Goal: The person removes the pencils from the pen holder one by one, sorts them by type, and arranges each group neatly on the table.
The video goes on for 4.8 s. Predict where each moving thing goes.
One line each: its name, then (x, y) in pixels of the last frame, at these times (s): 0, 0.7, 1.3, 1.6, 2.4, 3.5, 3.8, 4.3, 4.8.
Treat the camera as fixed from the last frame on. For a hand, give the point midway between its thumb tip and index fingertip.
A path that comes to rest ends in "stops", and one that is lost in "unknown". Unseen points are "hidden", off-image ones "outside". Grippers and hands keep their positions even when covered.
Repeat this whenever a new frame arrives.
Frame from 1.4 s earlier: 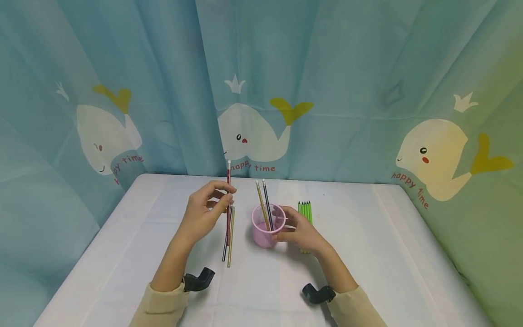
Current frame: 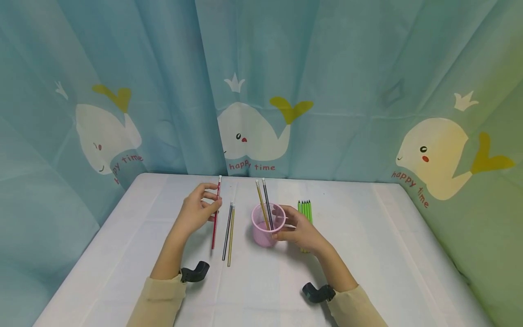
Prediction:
red striped pencil: (217, 213) (218, 227) (219, 233) stops
yellow striped pencil: (262, 204) (262, 204) (262, 204) (262, 204) (262, 204) (261, 204) (259, 204) (253, 200) (248, 195)
left hand: (219, 195) (222, 208) (223, 215) (224, 215) (245, 206) (263, 211) (261, 208) (256, 202) (249, 196)

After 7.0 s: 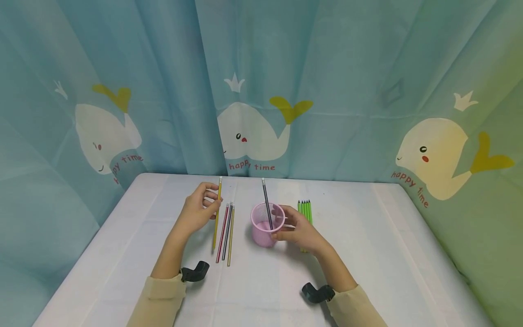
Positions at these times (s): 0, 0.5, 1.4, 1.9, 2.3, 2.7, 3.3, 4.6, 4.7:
yellow striped pencil: (217, 214) (216, 223) (217, 229) (219, 233) stops
left hand: (219, 195) (220, 203) (221, 211) (222, 215) (222, 214) (222, 213) (233, 203) (271, 214) (271, 214)

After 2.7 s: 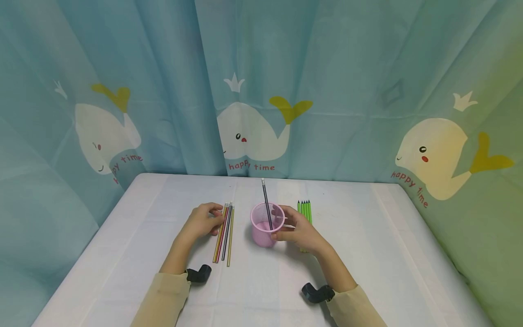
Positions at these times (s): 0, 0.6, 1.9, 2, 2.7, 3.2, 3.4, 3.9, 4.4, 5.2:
dark blue striped pencil: (267, 204) (267, 204) (265, 203) (264, 203) (260, 202) (258, 199) (257, 198) (253, 195) (246, 191) (225, 194)
left hand: (222, 213) (233, 203) (271, 214) (270, 214) (266, 212) (264, 209) (263, 207) (257, 201) (249, 195) (228, 192)

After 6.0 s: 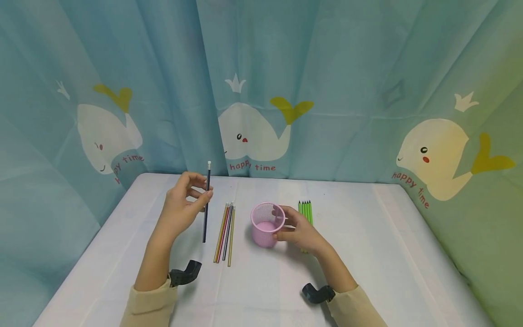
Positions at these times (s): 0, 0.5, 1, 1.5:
dark blue striped pencil: (207, 202) (207, 210) (207, 217) (210, 224)
left hand: (208, 187) (210, 190) (212, 196) (214, 203)

